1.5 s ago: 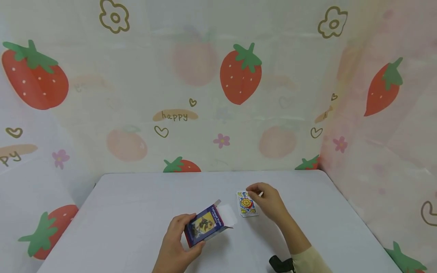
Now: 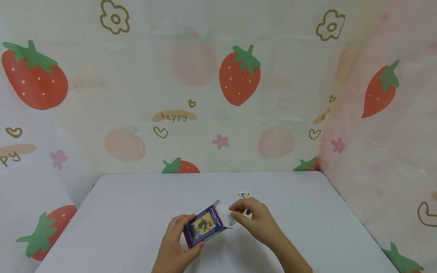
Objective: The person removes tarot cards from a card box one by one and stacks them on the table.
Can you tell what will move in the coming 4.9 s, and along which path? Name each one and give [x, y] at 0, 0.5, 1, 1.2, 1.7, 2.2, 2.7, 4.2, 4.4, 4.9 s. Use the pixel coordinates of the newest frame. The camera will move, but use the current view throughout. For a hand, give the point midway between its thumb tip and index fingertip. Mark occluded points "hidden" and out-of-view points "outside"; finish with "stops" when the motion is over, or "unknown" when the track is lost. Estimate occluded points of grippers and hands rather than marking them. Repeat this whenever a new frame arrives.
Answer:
white card with line drawing: hidden hidden hidden hidden [221, 214] [223, 213] [224, 212] [229, 210] stops
right hand: [227, 207] [223, 210] [220, 213] [220, 214] [221, 214] [223, 211] [225, 209] [236, 201] [238, 200] [241, 198]

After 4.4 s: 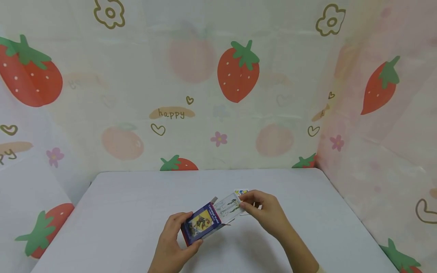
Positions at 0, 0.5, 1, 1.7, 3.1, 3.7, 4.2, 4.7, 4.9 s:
white card with line drawing: [228, 207] [230, 206] [232, 204] [238, 201] [249, 192] [248, 193] stops
right hand: [236, 198] [239, 196] [243, 193] [250, 189] [254, 177] [250, 176] [246, 175] stops

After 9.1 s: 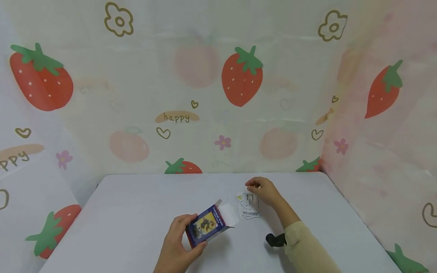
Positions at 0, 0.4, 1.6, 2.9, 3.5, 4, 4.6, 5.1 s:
right hand: [243, 183] [242, 185] [245, 195] [232, 207] [227, 212] stops

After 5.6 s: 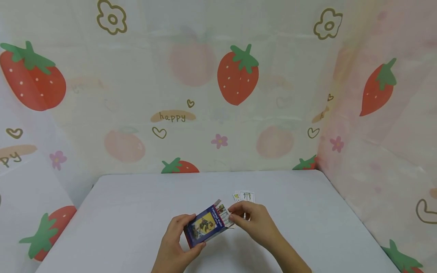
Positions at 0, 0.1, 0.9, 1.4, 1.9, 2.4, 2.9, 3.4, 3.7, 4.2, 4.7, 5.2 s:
white and yellow text card: [223, 212] [224, 212] [227, 211] [229, 208] [232, 207] [234, 205] [238, 203] [244, 200] [249, 197] [249, 193] [246, 194] [245, 194]
right hand: [225, 209] [226, 209] [232, 203] [237, 199] [241, 195] [245, 192] [250, 189] [254, 187] [259, 183] [255, 177] [248, 176] [246, 175]

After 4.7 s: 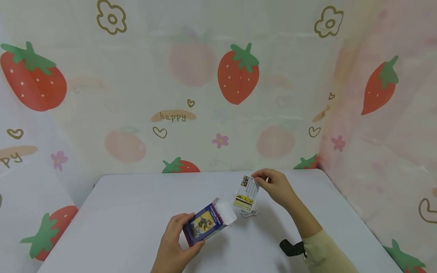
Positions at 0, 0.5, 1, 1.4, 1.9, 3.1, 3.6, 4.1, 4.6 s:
right hand: [249, 176] [246, 175] [245, 176] [245, 176] [245, 178] [242, 183] stops

